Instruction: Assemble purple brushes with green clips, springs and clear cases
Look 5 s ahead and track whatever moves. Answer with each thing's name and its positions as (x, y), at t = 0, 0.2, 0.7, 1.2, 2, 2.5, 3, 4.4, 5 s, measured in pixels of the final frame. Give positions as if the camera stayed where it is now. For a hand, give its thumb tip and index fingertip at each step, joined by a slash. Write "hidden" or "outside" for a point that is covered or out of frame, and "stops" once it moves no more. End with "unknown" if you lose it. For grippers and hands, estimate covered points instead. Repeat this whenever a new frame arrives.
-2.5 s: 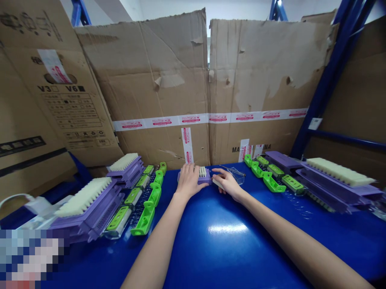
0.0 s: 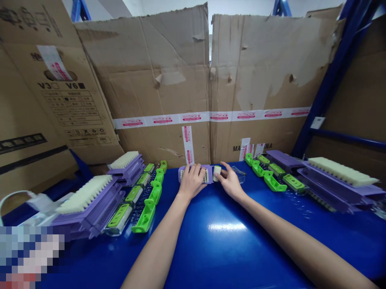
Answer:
small green and white brush insert: (217, 173) (216, 173) (216, 173) (215, 172) (216, 173) (214, 173) (208, 169) (216, 176) (217, 178)
clear plastic case: (240, 175) (240, 175) (240, 175) (240, 175) (240, 175) (240, 175) (232, 172) (221, 175) (219, 178)
left hand: (205, 182)/(205, 169) (205, 182)/(205, 170) (206, 183)/(206, 170) (202, 173)/(205, 169) (202, 173)/(205, 171) (201, 174)/(205, 170) (197, 173)/(199, 167) (205, 177)/(208, 173) (209, 182)/(209, 174)
right hand: (215, 173)/(218, 161) (215, 173)/(218, 162) (215, 175)/(215, 161) (218, 166)/(211, 165) (217, 167)/(211, 173) (216, 165)/(212, 171) (235, 157)/(228, 161) (217, 174)/(221, 157) (216, 173)/(218, 160)

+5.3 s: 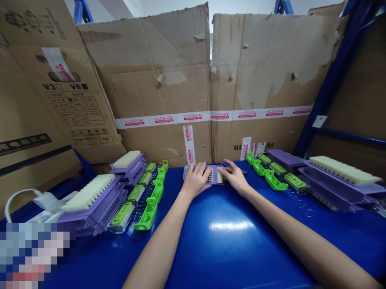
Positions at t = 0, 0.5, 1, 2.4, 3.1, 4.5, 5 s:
purple brush with white bristles and green end: (201, 173) (204, 172) (203, 171) (204, 173) (208, 174) (212, 167) (212, 167)
left hand: (212, 183)/(210, 168) (207, 178)/(199, 165) (207, 177)/(198, 165) (200, 170)/(197, 164) (197, 175)/(202, 165) (198, 177)/(206, 167) (200, 177)/(206, 167)
right hand: (219, 168)/(222, 160) (223, 169)/(224, 163) (221, 172)/(221, 163) (216, 177)/(212, 165) (206, 186)/(211, 165) (234, 160)/(232, 150) unknown

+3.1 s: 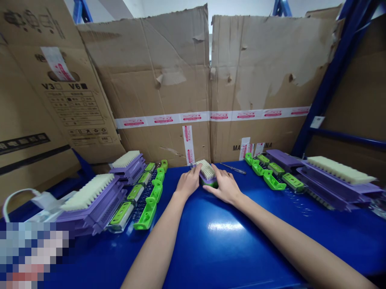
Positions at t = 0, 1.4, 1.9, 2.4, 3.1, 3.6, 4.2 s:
purple brush with white bristles and green end: (207, 174) (211, 167) (211, 167) (211, 167) (211, 167) (210, 166) (196, 163)
purple brush body: (285, 159) (285, 159) (282, 155) (280, 152) (238, 173) stops
left hand: (196, 174)/(201, 165) (197, 177)/(205, 167) (199, 176)/(205, 167) (200, 176)/(205, 167) (200, 176)/(205, 167) (201, 175)/(202, 165) (186, 159)/(194, 161)
right hand: (205, 186)/(210, 165) (233, 159)/(231, 150) unknown

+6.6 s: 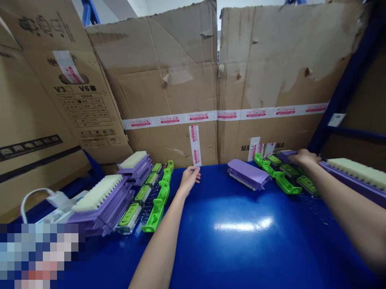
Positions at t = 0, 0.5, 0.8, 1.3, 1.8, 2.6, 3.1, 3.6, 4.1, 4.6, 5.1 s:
purple brush with white bristles and green end: (289, 157) (290, 157) (303, 163) stops
purple brush body: (249, 174) (249, 174) (249, 174) (229, 173) (212, 174) (217, 172) (215, 171) (211, 171) stops
green plastic clip: (288, 185) (288, 185) (288, 185) (288, 185) (288, 185) (288, 185) (287, 185) (284, 187) (248, 192) (253, 182) (233, 180)
left hand: (201, 166)/(198, 169) (202, 166)/(199, 170) (202, 166)/(199, 169) (204, 166)/(200, 167) (208, 169)/(202, 163) (214, 175)/(209, 162) (206, 176)/(213, 170) (211, 172)/(205, 173) (209, 171)/(204, 174) stops
right hand: (289, 156)/(295, 156) (289, 158)/(293, 155) (271, 149)/(276, 148) (224, 167)/(227, 159) (218, 174)/(217, 166) (244, 167)/(244, 166) (273, 178)/(270, 175) (271, 182)/(268, 177) (239, 182)/(239, 181) (249, 191)/(240, 177) (229, 177)/(225, 170)

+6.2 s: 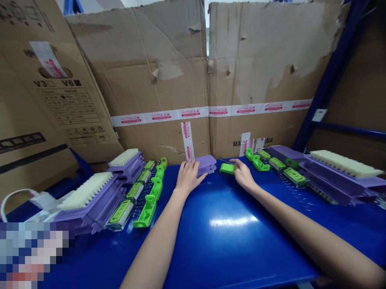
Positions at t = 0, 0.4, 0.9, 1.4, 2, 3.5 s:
purple brush body: (201, 165) (204, 167) (209, 169) (208, 171) (208, 169) (202, 172)
green plastic clip: (227, 169) (230, 167) (225, 172) (223, 173) (223, 170) (217, 170)
left hand: (206, 173)/(200, 163) (207, 173)/(202, 164) (212, 178)/(207, 169) (218, 182)/(208, 165) (218, 181)/(207, 158) (210, 179)/(210, 165)
right hand: (236, 164)/(228, 161) (227, 165)/(232, 157) (227, 164)/(227, 161) (223, 166)/(219, 164) (223, 164)/(222, 161) (218, 172)/(218, 165)

